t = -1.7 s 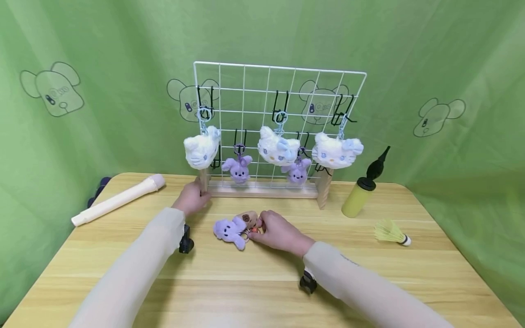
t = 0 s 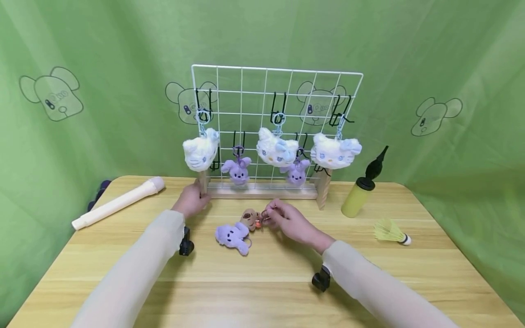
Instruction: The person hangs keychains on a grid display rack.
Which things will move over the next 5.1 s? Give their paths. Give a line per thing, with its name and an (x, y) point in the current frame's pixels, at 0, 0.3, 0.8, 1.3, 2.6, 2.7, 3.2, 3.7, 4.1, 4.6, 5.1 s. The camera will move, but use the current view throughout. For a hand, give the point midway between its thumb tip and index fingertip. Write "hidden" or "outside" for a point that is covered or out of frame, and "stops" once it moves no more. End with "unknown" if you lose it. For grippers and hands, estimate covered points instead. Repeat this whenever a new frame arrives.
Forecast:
brown capybara plush keychain: (250, 220) (254, 216) (248, 216) (220, 198) (215, 192) (215, 192) (214, 186) stops
right hand: (280, 212) (282, 200) (268, 187) (237, 174) (234, 171) (233, 173) (241, 188) (264, 224) (265, 243) (260, 243) (262, 237)

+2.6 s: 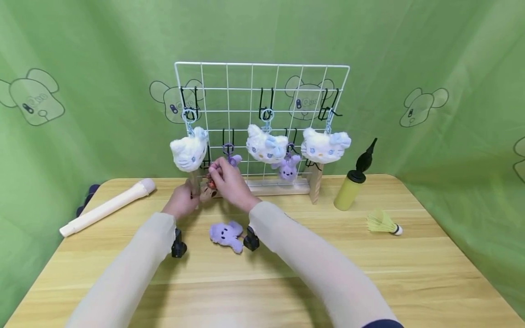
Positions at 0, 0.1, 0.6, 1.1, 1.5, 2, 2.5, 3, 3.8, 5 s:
purple bunny plush keychain: (225, 235) (225, 235) (225, 235) (225, 235) (225, 235) (224, 235) (224, 236) (247, 229) (313, 204) (312, 193)
right hand: (224, 170) (224, 172) (231, 187) (256, 222) (258, 241) (254, 241) (256, 235) (276, 209) (334, 175) (332, 170)

